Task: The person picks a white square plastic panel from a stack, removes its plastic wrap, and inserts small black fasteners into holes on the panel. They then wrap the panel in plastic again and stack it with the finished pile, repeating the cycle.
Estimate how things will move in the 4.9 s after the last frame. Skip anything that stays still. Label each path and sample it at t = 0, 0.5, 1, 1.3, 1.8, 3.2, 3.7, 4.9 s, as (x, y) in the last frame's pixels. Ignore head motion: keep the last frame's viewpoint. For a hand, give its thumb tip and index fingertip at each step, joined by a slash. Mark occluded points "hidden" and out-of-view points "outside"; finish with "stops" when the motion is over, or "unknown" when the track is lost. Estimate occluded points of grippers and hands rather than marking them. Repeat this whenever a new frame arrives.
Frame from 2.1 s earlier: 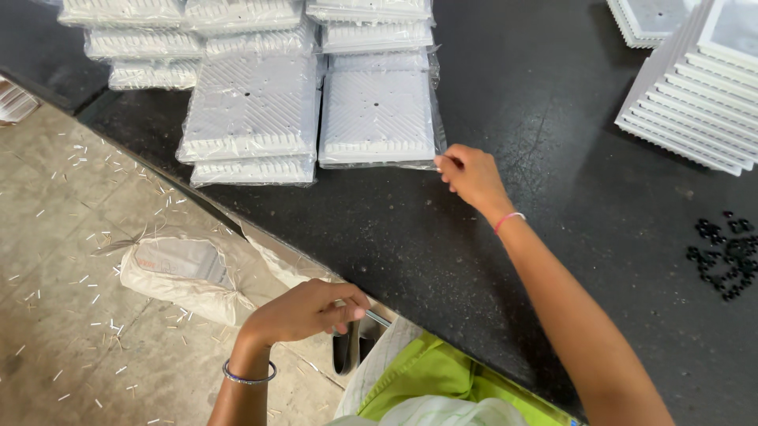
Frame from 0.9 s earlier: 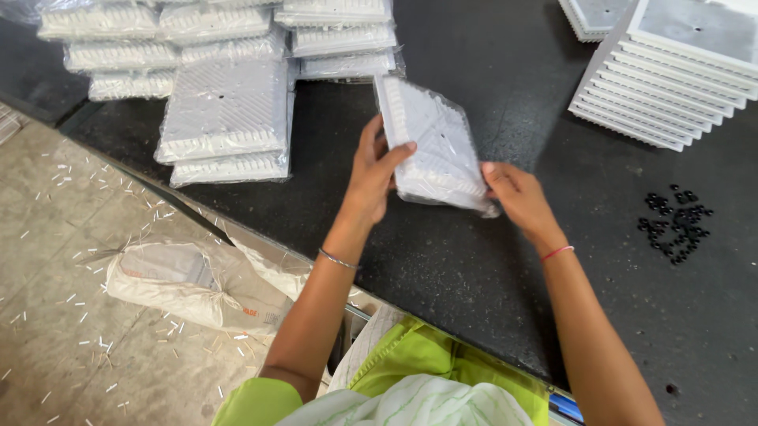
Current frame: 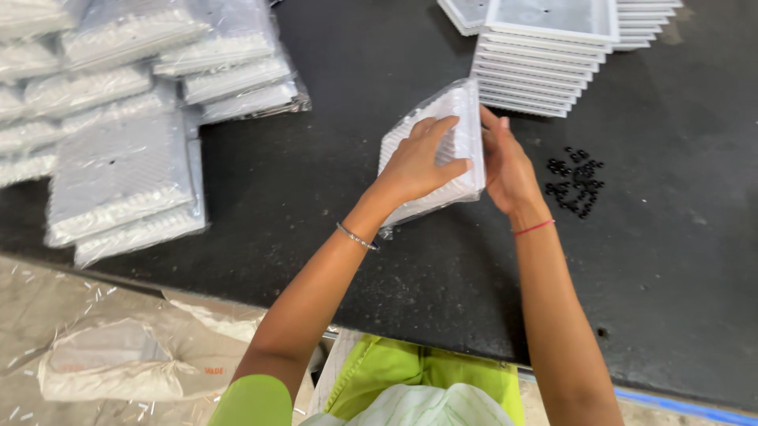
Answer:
white square ribbed plastic panel: (429, 156) (421, 159) (414, 161) (413, 161) (414, 164) (423, 182) (418, 187) (440, 185)
clear plastic bag: (429, 157) (422, 160) (415, 162) (414, 163) (416, 165) (434, 177) (443, 181) (459, 188)
left hand: (465, 166)/(453, 116) (452, 138)/(451, 124) (444, 114)/(444, 86) (445, 104)/(442, 88) (436, 91)/(436, 90) (456, 112)/(452, 113) (442, 112)/(442, 114) (357, 144)/(352, 142)
right hand: (502, 119)/(472, 104) (478, 133)/(463, 113) (471, 135)/(456, 116) (471, 134)/(455, 117) (471, 135)/(461, 126) (496, 141)/(485, 164) (506, 176)/(488, 208) (512, 173)/(522, 165)

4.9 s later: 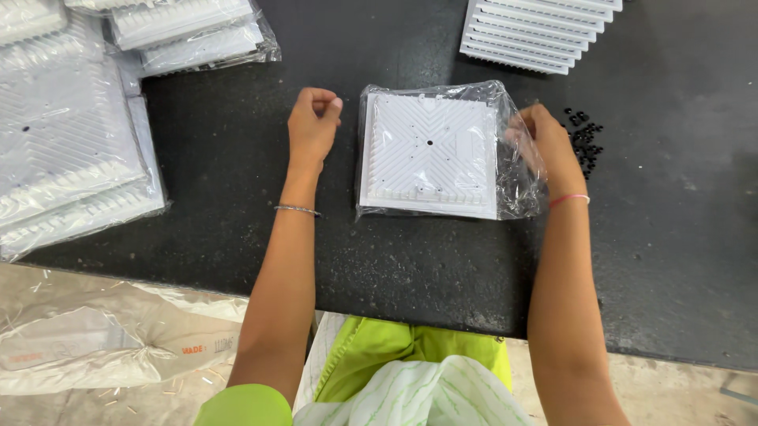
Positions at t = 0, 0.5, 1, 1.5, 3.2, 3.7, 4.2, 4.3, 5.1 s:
white square ribbed plastic panel: (430, 149) (403, 152) (400, 149) (412, 152) (457, 133) (463, 132) (470, 131) (468, 134) (439, 142)
clear plastic bag: (450, 151) (426, 152) (431, 150) (433, 152) (324, 185) (97, 313) hidden hidden hidden
left hand: (339, 102)/(333, 99) (341, 118)/(341, 125) (331, 114)/(332, 123) (342, 121)/(339, 127) (312, 179)/(333, 158) (97, 323)/(75, 319) (257, 266)/(245, 258) (263, 271)/(249, 262) (275, 343)/(292, 319)
right hand: (507, 136)/(518, 127) (474, 136)/(477, 133) (519, 116)/(528, 116) (478, 141)/(474, 137) (521, 122)/(510, 116) unknown

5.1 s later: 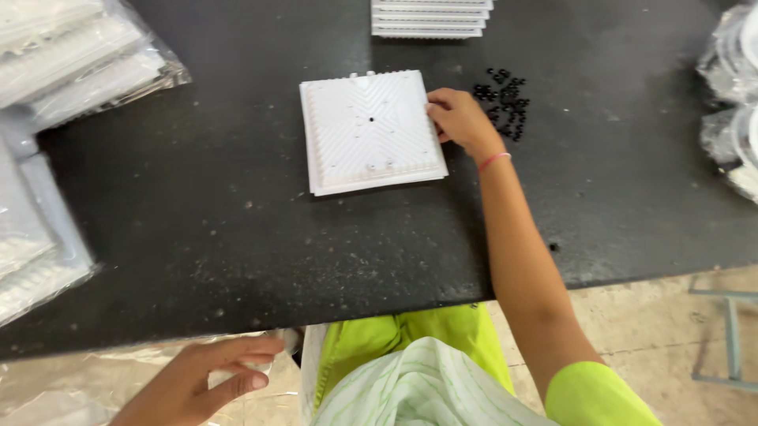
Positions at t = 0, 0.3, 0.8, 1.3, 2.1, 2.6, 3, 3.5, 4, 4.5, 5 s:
left hand: (256, 369)/(269, 340) (273, 132)/(272, 122) (310, 129)/(307, 111) (314, 140)/(303, 113) stops
right hand: (427, 107)/(422, 105) (480, 80)/(480, 75) (489, 93)/(489, 81) (490, 85)/(490, 80) (484, 100)/(492, 94) (387, 127)/(379, 113) (377, 133)/(370, 117) (377, 133)/(371, 118) (382, 128)/(372, 111) (389, 131)/(371, 123) (419, 149)/(371, 125)

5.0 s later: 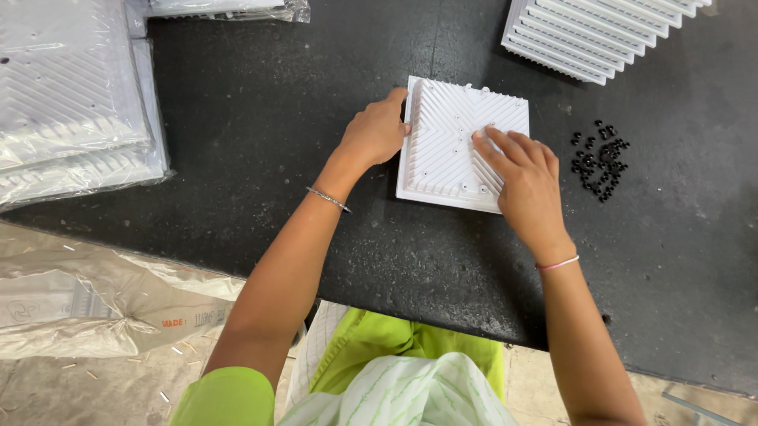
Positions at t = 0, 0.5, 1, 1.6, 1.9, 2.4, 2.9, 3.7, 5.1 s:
white square ribbed plastic panel: (467, 143) (469, 143) (468, 143) (468, 144) (466, 144) (467, 143) (493, 147) outside outside
white square ribbed plastic panel: hidden hidden hidden hidden hidden hidden (422, 152) (463, 149) (463, 149)
small black fastener: (474, 137) (474, 137) (474, 136) (475, 136) (482, 138) (492, 139) (500, 141) outside hidden
left hand: (406, 127)/(401, 97) (407, 127)/(401, 99) (407, 128)/(400, 98) (407, 128)/(402, 96) (406, 129)/(400, 98) (404, 116)/(403, 88) (389, 127)/(423, 107) (379, 94)/(387, 67) (377, 95)/(377, 75)
right hand: (513, 177)/(478, 137) (518, 154)/(480, 135) (516, 162)/(480, 136) (512, 160)/(477, 137) (511, 157)/(478, 137) (510, 158)/(476, 141) (560, 147)/(538, 147) outside (630, 17)/outside

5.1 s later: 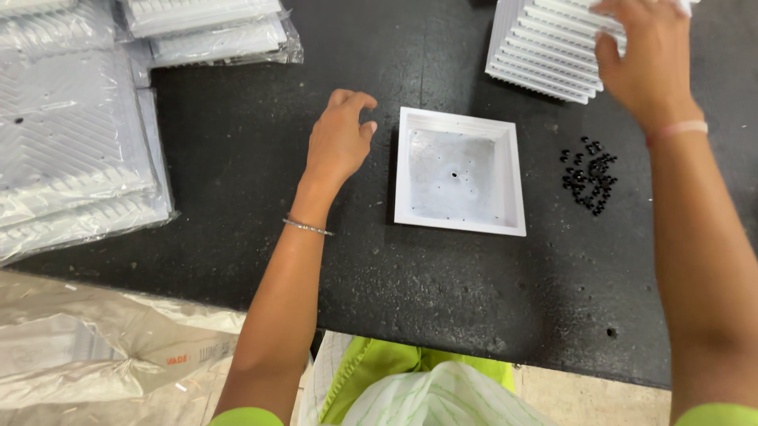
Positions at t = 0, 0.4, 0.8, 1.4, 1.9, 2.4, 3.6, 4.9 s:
white square ribbed plastic panel: (457, 173) (457, 173) (457, 173) (462, 172) (473, 159) (444, 182) (450, 188) (455, 185)
left hand: (371, 127)/(371, 108) (375, 143)/(383, 120) (381, 167)/(410, 145) (395, 164)/(412, 152) (390, 135)/(399, 121) (401, 160)/(388, 154) (409, 167)/(395, 162) (417, 166)/(401, 160)
right hand: (604, 44)/(604, 27) (555, 150)/(547, 136) (534, 177)/(525, 154) (530, 178)/(518, 171) (546, 165)/(540, 160) (507, 184)/(501, 182) (561, 168)/(565, 159) (556, 165)/(562, 157)

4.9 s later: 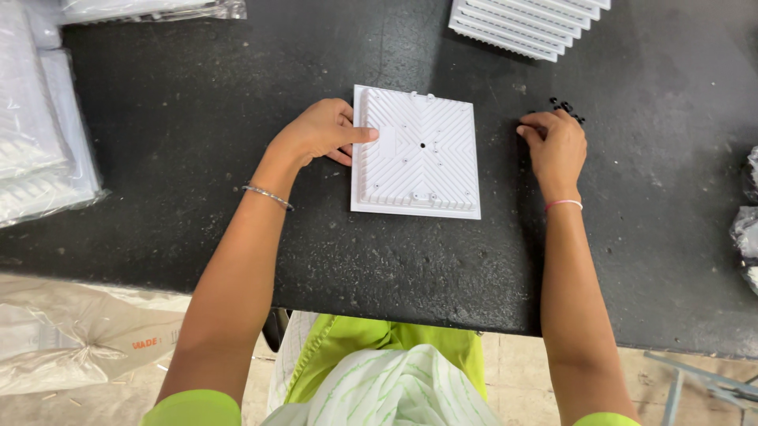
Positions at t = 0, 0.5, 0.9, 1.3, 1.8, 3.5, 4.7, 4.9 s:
white square ribbed plastic panel: (417, 151) (419, 151) (418, 151) (418, 151) (417, 152) outside hidden hidden
left hand: (375, 133)/(360, 126) (380, 134)/(368, 129) (380, 133)/(365, 126) (378, 133)/(364, 126) (379, 135)/(364, 129) (297, 41)/(273, 6) (326, 46)/(305, 16) (311, 38)/(296, 5)
right hand: (520, 127)/(527, 118) (432, 148)/(428, 132) (430, 150)/(425, 134) (438, 150)/(433, 134) (455, 159)/(428, 150) outside (527, 75)/(525, 59) (506, 112)/(498, 99)

